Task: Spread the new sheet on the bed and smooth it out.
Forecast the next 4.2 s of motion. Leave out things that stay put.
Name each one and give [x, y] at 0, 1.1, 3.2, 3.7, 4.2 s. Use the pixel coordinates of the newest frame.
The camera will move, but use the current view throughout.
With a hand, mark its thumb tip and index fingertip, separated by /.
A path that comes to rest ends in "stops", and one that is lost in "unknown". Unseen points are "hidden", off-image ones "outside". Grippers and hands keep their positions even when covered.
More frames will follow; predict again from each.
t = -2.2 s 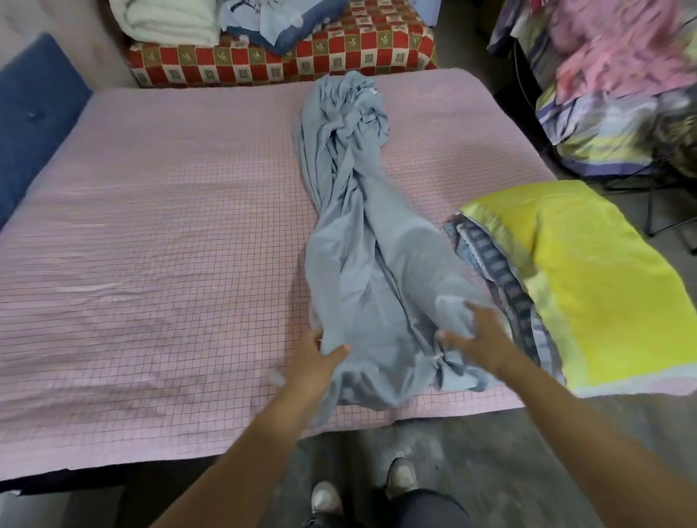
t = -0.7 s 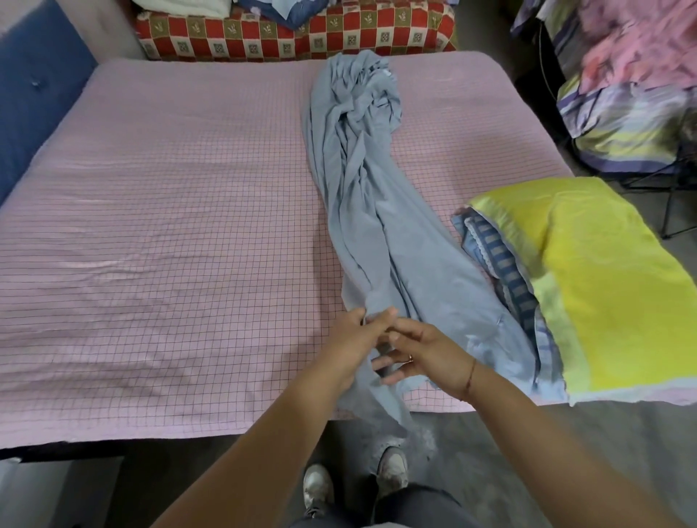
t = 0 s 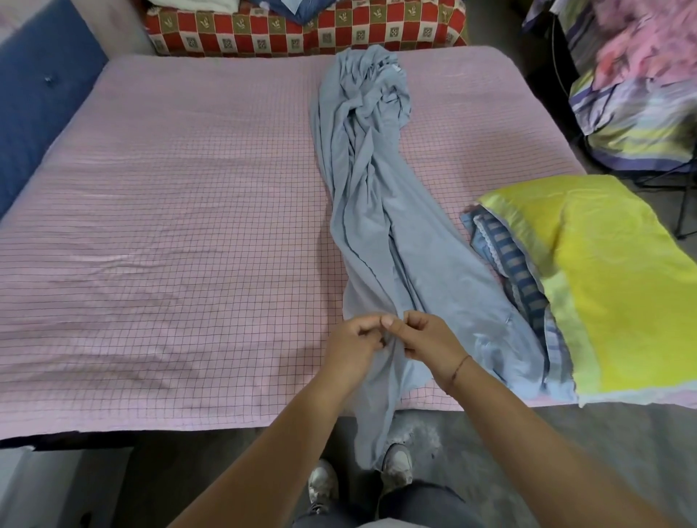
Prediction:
light blue-grey bed sheet: [401, 245] [396, 242] [372, 268] hidden hidden
left hand: [382, 324]/[402, 317] [387, 314]/[387, 312] [193, 286]/[202, 301] unknown
right hand: [379, 317]/[397, 333] [397, 315]/[398, 327] [552, 235]/[539, 247] unknown

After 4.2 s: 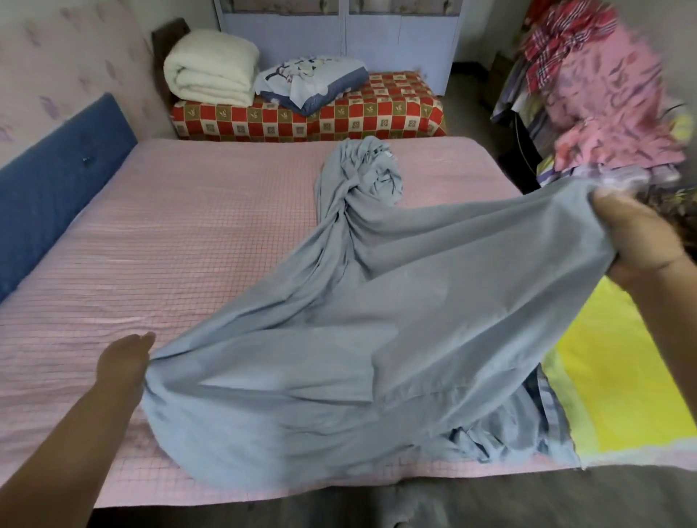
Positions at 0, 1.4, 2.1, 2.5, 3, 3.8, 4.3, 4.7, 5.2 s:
light blue-grey bed sheet: hidden [352, 342] [327, 357] [314, 356] [298, 361] [248, 351] [125, 355] [67, 350] [37, 356]

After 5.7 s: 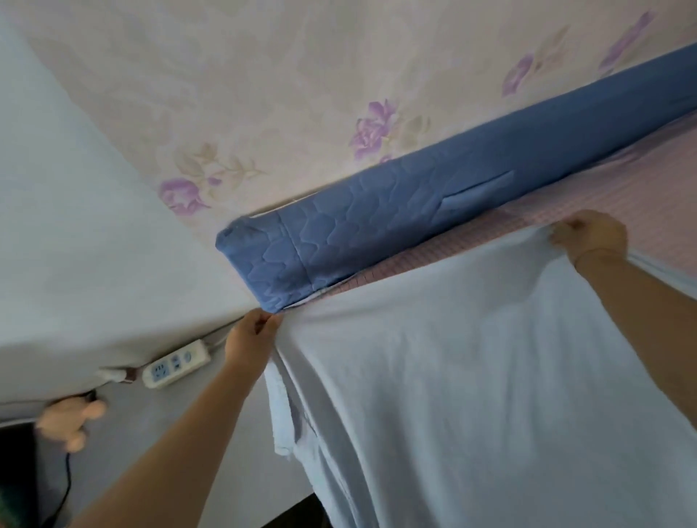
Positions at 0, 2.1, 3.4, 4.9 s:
light blue-grey bed sheet: [479, 392] [449, 376] [480, 422] [435, 366]
left hand: [276, 316]/[275, 328] [326, 341]/[289, 319] [366, 413]/[334, 406] [259, 309]/[260, 317]
right hand: [558, 230]/[560, 233] [461, 272]/[475, 230] [510, 335]/[520, 306] [468, 215]/[483, 218]

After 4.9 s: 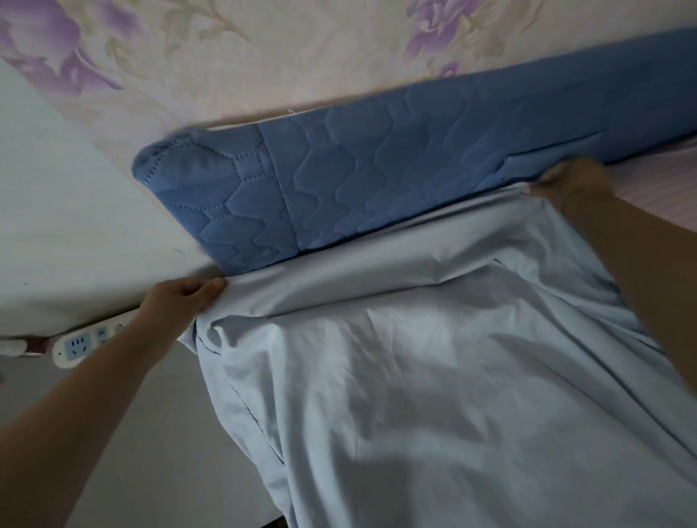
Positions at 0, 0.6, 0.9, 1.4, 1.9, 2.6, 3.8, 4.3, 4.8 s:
light blue-grey bed sheet: [446, 376] [442, 380] [468, 418] outside outside outside hidden [505, 367] [505, 367]
left hand: [224, 278]/[224, 290] [250, 302]/[210, 287] [306, 430]/[246, 375] outside outside outside unknown
right hand: [520, 188]/[538, 194] [490, 203]/[521, 185] [471, 358]/[490, 318] outside outside outside unknown

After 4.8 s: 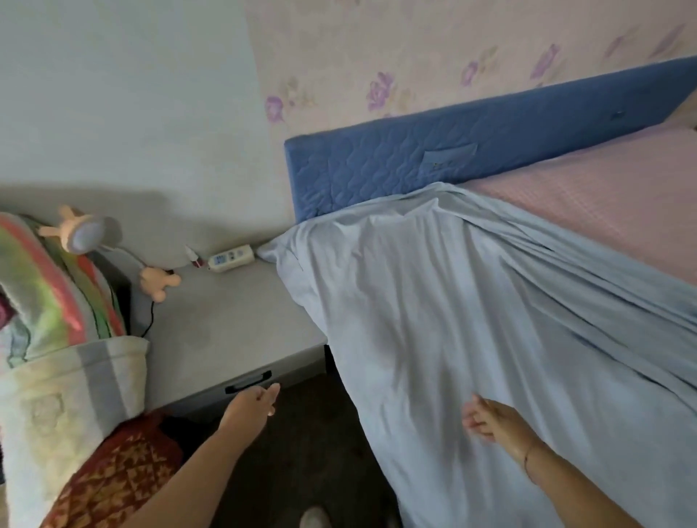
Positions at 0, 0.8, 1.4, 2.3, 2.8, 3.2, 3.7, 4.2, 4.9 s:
light blue-grey bed sheet: [501, 354] [469, 270] [499, 263] [537, 227] [558, 241] [552, 241] [562, 216] [541, 210] [546, 206]
left hand: [275, 387]/[275, 410] [408, 209]/[405, 208] [486, 209]/[474, 199] [487, 197]/[480, 191] [482, 201]/[478, 191] [482, 200]/[479, 189] [483, 197]/[479, 189] [478, 202]/[479, 185] [499, 191]/[491, 183]
right hand: [473, 402]/[465, 419] [514, 218]/[517, 225] [549, 235]/[554, 237] [546, 171]/[552, 162] [617, 202]/[595, 216] [627, 195]/[607, 203] [618, 148]/[608, 150] [595, 132]/[585, 136] [580, 137]/[574, 141]

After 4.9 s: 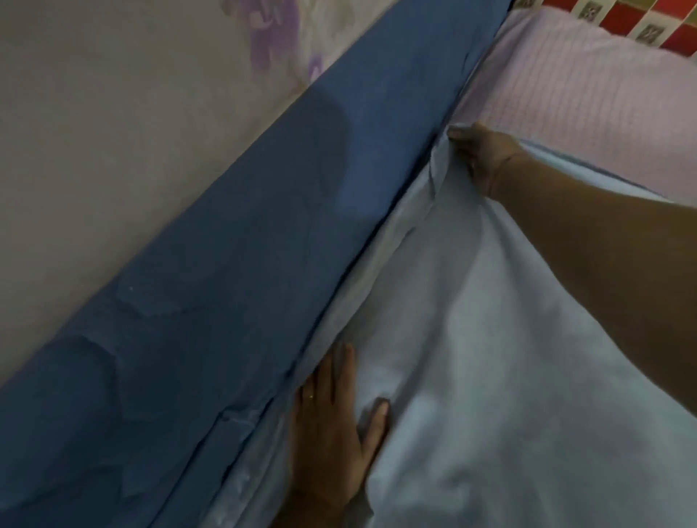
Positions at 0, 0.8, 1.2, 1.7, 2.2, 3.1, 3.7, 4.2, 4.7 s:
light blue-grey bed sheet: [501, 370] outside outside outside outside outside outside [450, 486] [479, 435]
left hand: [380, 390]/[346, 342] [359, 485]/[314, 408] outside outside outside outside outside [317, 454]/[275, 401] [343, 373]/[318, 335]
right hand: [454, 127]/[446, 139] outside/[408, 441] outside outside outside outside outside/[225, 471] [300, 345]/[317, 308] [359, 279]/[368, 250]

